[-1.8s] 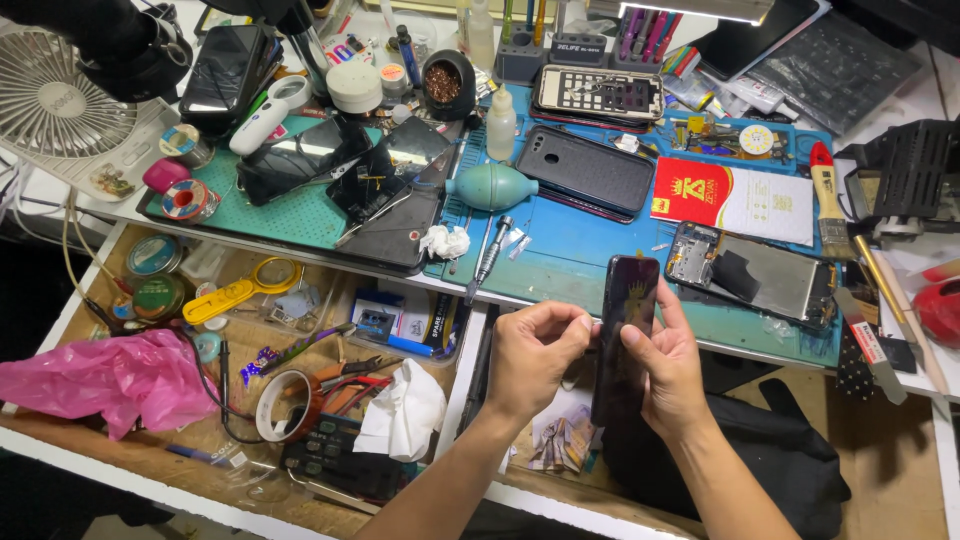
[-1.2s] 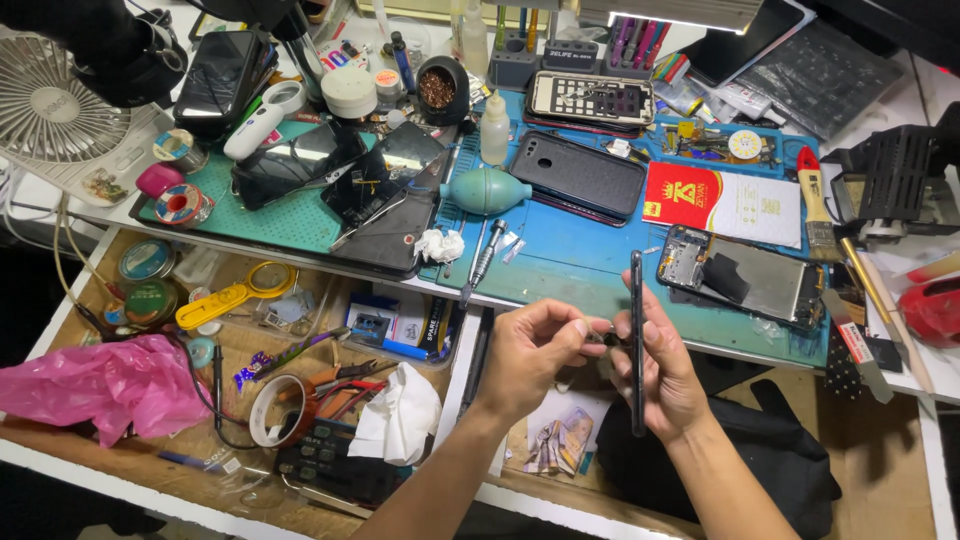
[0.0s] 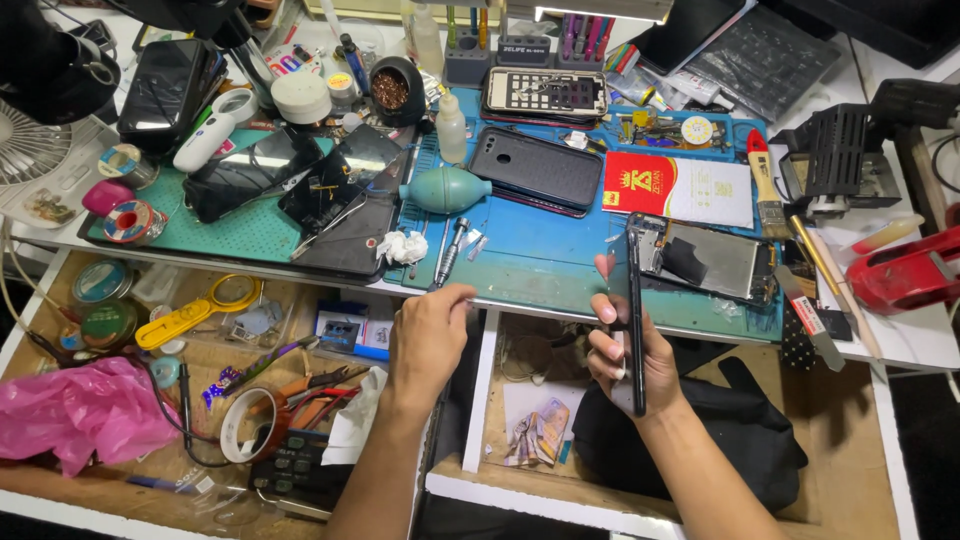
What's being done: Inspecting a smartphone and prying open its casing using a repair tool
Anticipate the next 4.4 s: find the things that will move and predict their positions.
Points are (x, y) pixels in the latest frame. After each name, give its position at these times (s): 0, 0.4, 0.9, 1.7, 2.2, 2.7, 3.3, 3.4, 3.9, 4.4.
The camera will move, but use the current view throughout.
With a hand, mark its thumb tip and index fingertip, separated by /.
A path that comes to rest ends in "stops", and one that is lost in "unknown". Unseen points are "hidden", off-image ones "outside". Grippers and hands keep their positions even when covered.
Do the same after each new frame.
black smartphone: (634, 322) (598, 323) (591, 309) (588, 314) (588, 329) (593, 334) (593, 342) (595, 341) (599, 336) (606, 330)
left hand: (462, 303)/(477, 301) (572, 335)/(574, 289) (574, 341)/(570, 283) (462, 281)/(480, 283) (440, 272)/(461, 304) (463, 281)/(469, 272) (454, 294)/(470, 293) (453, 284)/(473, 288) (483, 282)/(490, 316) (463, 284)/(459, 311)
right hand: (644, 299)/(625, 310) (607, 308)/(614, 264) (593, 313)/(629, 253) (600, 309)/(603, 274) (627, 300)/(562, 284) (621, 298)/(557, 277) (654, 304)/(551, 298) (650, 303)/(552, 295) (653, 307)/(560, 289) (642, 311)/(579, 282)

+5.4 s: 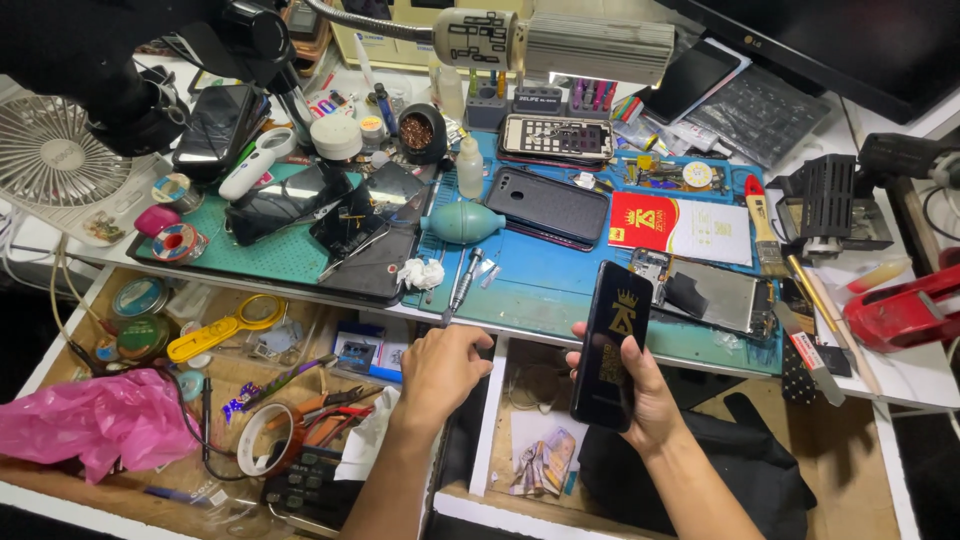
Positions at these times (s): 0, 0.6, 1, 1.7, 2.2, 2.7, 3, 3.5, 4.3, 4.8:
black smartphone: (612, 345) (616, 346) (595, 335) (617, 332) (617, 330) (601, 343) (593, 344) (612, 352) (613, 354) (604, 355)
left hand: (489, 365)/(489, 343) (503, 336)/(502, 293) (578, 365)/(579, 317) (598, 388)/(612, 336) (594, 385)/(611, 340) (577, 392)/(597, 325) (569, 388)/(585, 319) (570, 360)/(573, 316) (591, 378)/(592, 337) (602, 401)/(585, 325)
right hand: (628, 340)/(587, 326) (627, 346)/(601, 298) (596, 334)/(615, 302) (613, 347)/(605, 310) (625, 341)/(612, 336) (593, 353)/(601, 338) (591, 350)/(598, 341) (625, 339)/(577, 326) (627, 345)/(575, 329) (615, 349)/(565, 321)

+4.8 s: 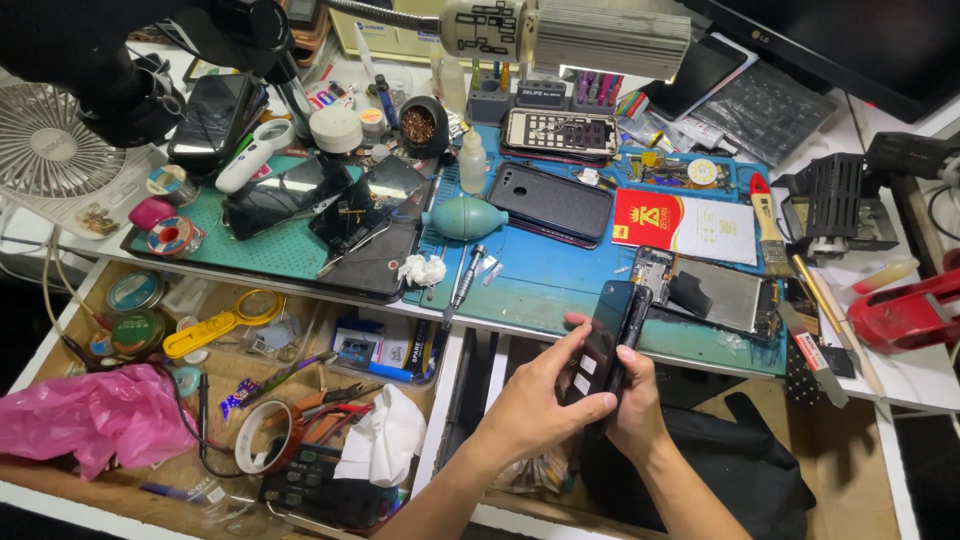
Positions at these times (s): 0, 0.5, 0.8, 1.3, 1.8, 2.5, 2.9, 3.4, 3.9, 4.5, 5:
black smartphone: (609, 354) (599, 360) (593, 355) (591, 356) (593, 365) (583, 359) (582, 363) (587, 361) (588, 360) (569, 370) (571, 372)
left hand: (608, 401)/(590, 323) (598, 408)/(583, 319) (598, 400)/(572, 312) (607, 401)/(551, 306) (564, 349)/(567, 348) (553, 337)/(563, 330) (556, 339)/(551, 316) (551, 332)/(545, 315) (562, 343)/(553, 308) (587, 355)/(593, 333) (591, 356)/(598, 341)
right hand: (620, 348)/(569, 319) (609, 350)/(563, 318) (606, 342)/(548, 339) (618, 339)/(551, 333) (628, 338)/(566, 344) (629, 350)/(581, 341) (599, 371)/(580, 330) (595, 370)/(592, 326) (579, 386)/(597, 303) (574, 403)/(580, 312) (575, 400)/(581, 314)

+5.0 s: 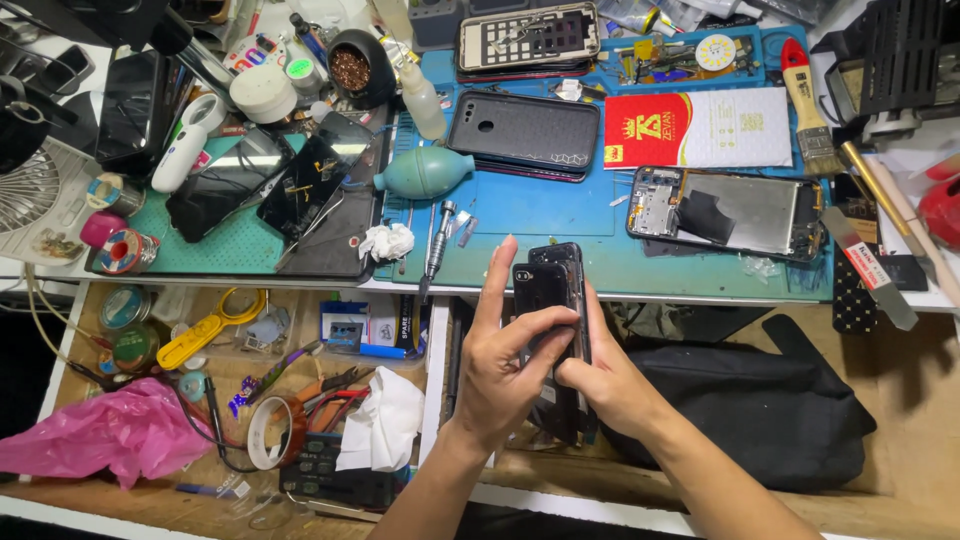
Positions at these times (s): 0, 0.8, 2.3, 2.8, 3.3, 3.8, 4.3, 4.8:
black smartphone: (555, 343) (548, 372) (557, 375) (563, 379) stops
left hand: (570, 329)/(576, 311) (556, 337)/(552, 297) (567, 319)/(560, 321) (559, 329)/(560, 334) (569, 321)/(565, 327) (563, 328)/(561, 330) (567, 329)/(568, 332) (572, 321)/(568, 325)
right hand: (568, 370)/(568, 267) (553, 391)/(527, 276) (564, 402)/(533, 296) (568, 412)/(527, 312) (573, 421)/(522, 329) (567, 432)/(512, 320) (573, 425)/(520, 328) (573, 419)/(522, 335)

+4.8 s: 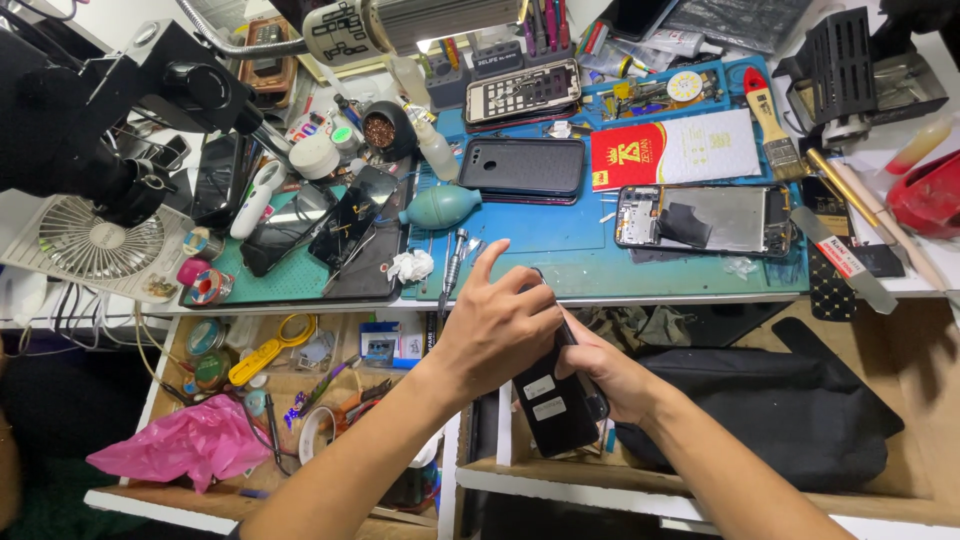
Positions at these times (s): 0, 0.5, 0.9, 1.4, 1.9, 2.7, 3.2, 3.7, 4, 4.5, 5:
black smartphone: (554, 368) (552, 370) (547, 369) (554, 355) (557, 338) (556, 337) (569, 323) (580, 311) stops
left hand: (555, 314)/(552, 317) (540, 300)/(541, 303) (523, 275)/(521, 277) (485, 269)/(484, 277) (482, 303)/(489, 284) (568, 346)/(577, 285) (509, 310)/(478, 256) (584, 408)/(534, 283) (524, 377)/(523, 280) (499, 343)/(510, 295) (488, 350)/(518, 291)
right hand: (558, 396)/(515, 328) (545, 400)/(500, 305) (556, 381)/(517, 304) (572, 385)/(530, 292) (561, 357)/(549, 267) (556, 355)/(563, 280) (581, 345)/(571, 267) (591, 295)/(574, 253) (616, 280)/(553, 256) (625, 275)/(568, 266) (632, 273)/(564, 265)

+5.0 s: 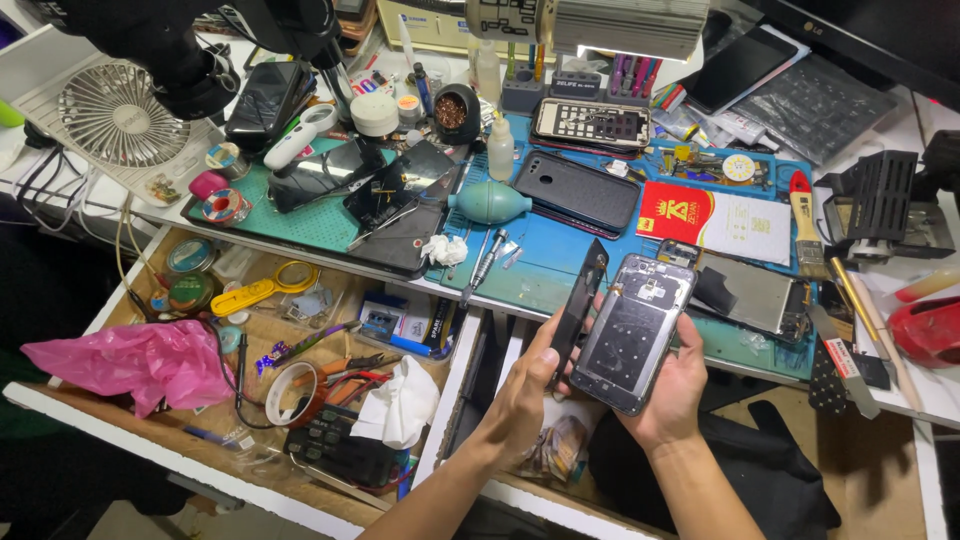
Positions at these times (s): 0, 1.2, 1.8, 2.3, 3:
black smartphone: (630, 333) (626, 331) (630, 327) (639, 323) (600, 355)
left hand: (548, 346)/(569, 301) (542, 337)/(543, 298) (315, 283)/(322, 286) (186, 354)/(210, 353) (738, 184)/(751, 190)
right hand: (683, 314)/(613, 290) (689, 314)/(638, 295) (682, 310)/(646, 268) (693, 315)/(649, 276) (650, 329)/(591, 317)

